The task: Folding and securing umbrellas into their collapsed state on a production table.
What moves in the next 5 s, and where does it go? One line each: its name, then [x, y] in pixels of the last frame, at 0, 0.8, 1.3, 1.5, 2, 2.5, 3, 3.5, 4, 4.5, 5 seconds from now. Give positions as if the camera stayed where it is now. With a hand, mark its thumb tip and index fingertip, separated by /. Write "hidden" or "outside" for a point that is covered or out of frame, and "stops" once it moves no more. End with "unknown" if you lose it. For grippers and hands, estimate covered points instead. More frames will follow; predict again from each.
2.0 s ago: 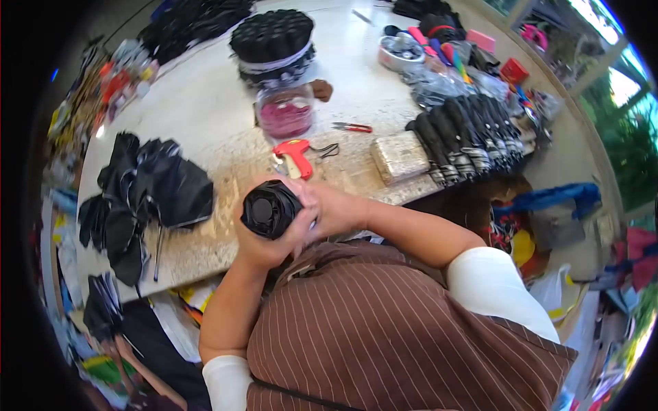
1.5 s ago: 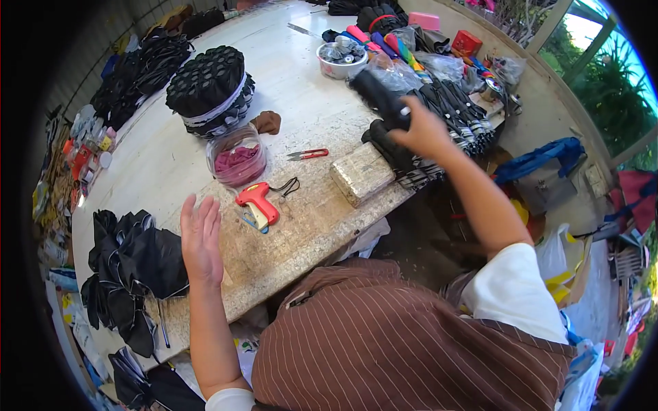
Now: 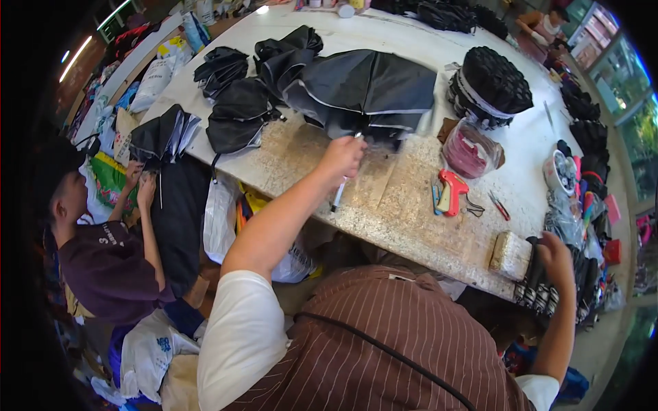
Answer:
black folding umbrella: [362, 98] [503, 157] hidden hidden hidden hidden hidden [424, 180] [389, 155] [432, 159] [470, 185]
left hand: [360, 139]/[363, 148] [463, 236]/[468, 252] [560, 182]/[562, 188] [526, 251]/[533, 254] [475, 303]/[497, 308] [401, 271]/[426, 267] [413, 243]/[429, 230] [312, 222]/[308, 184] [342, 165]/[348, 145] [399, 134]/[393, 123] [350, 170]/[353, 169]
right hand: [544, 251]/[545, 238] [505, 188]/[485, 181] [613, 80]/[599, 73] unknown

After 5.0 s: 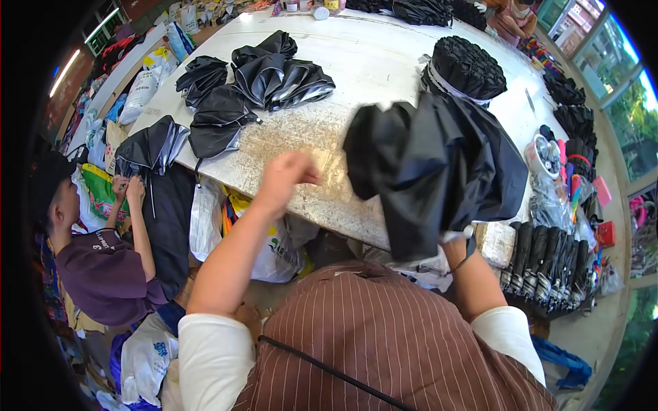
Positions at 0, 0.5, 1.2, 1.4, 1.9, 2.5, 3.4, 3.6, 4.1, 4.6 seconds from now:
black folding umbrella: [437, 170] [428, 210] [412, 215] [400, 202] [394, 206] [390, 189] [421, 180] [422, 178] [408, 195] [430, 198]
left hand: [315, 162]/[318, 161] [322, 198]/[317, 190] [361, 224]/[361, 191] [401, 260]/[387, 235] [350, 239]/[350, 233] [376, 310]/[445, 232] [329, 268]/[324, 270] [339, 168]/[340, 162] [398, 118]/[395, 65] [404, 296]/[413, 298]
right hand: [400, 184]/[416, 155] [428, 223]/[434, 202] [426, 234]/[426, 213] [414, 221]/[420, 195] [427, 211]/[431, 197] [433, 201]/[439, 182] [446, 205]/[447, 203] [457, 202]/[462, 194] [442, 208]/[441, 198] [458, 197]/[457, 190]

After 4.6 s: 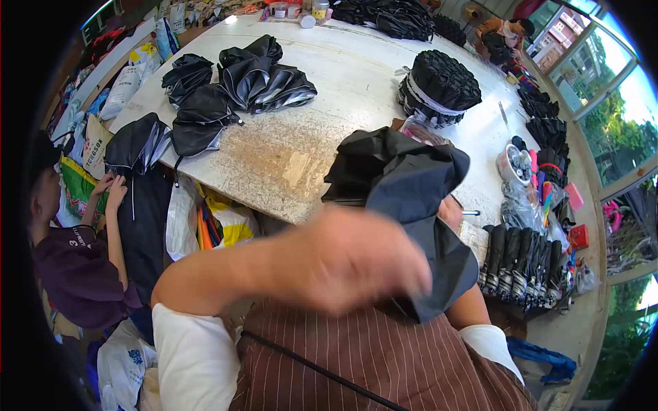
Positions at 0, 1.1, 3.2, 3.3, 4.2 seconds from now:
black folding umbrella: [403, 200] [441, 208] [332, 188] [339, 196] [318, 207]
left hand: [394, 278]/[402, 280] [398, 191]/[397, 183] [331, 205]/[315, 163] [340, 215]/[326, 174] [324, 195]/[313, 139]
right hand: [429, 198]/[428, 191] [421, 229]/[413, 209] [391, 216]/[398, 208] [379, 222]/[389, 214] [336, 249]/[306, 173]

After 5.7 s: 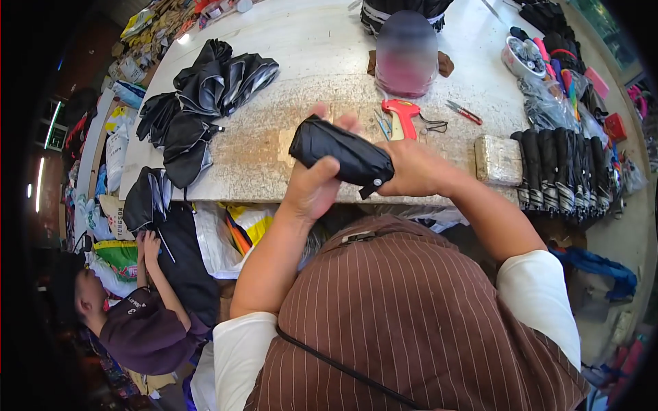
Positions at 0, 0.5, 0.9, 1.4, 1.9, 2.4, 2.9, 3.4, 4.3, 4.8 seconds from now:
black folding umbrella: [343, 154] [324, 136] [359, 167] [363, 183] [326, 181] [315, 150] [315, 146] [304, 145] [357, 170] [351, 176]
left hand: [335, 145]/[316, 125] [325, 132]/[303, 113] [274, 121]/[305, 119] [326, 132]/[339, 140] [312, 143]/[315, 150] [274, 117]/[294, 122] [267, 119]/[293, 120] [276, 140]/[279, 117] [305, 123]/[331, 132] [320, 132]/[333, 143]
right hand: [384, 191]/[381, 171] [362, 193]/[358, 192] [381, 157]/[368, 140] [385, 153]/[382, 150] [393, 141]/[388, 145] [357, 189]/[348, 181] [355, 196]/[345, 190] [376, 170]/[370, 177] [379, 149]/[372, 143] [387, 155]/[376, 146]

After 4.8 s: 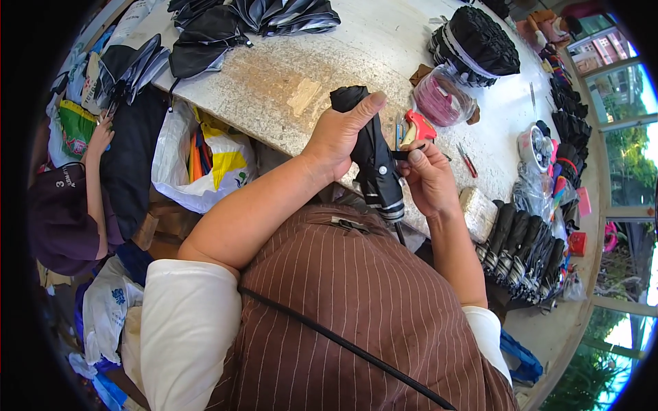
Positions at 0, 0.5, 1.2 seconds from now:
black folding umbrella: [372, 154] [360, 155] [359, 156]
left hand: [380, 98]/[376, 115] [368, 103]/[360, 124] [371, 111]/[366, 130]
right hand: [412, 155]/[405, 142] [381, 181]/[377, 170] [371, 195]/[367, 185]

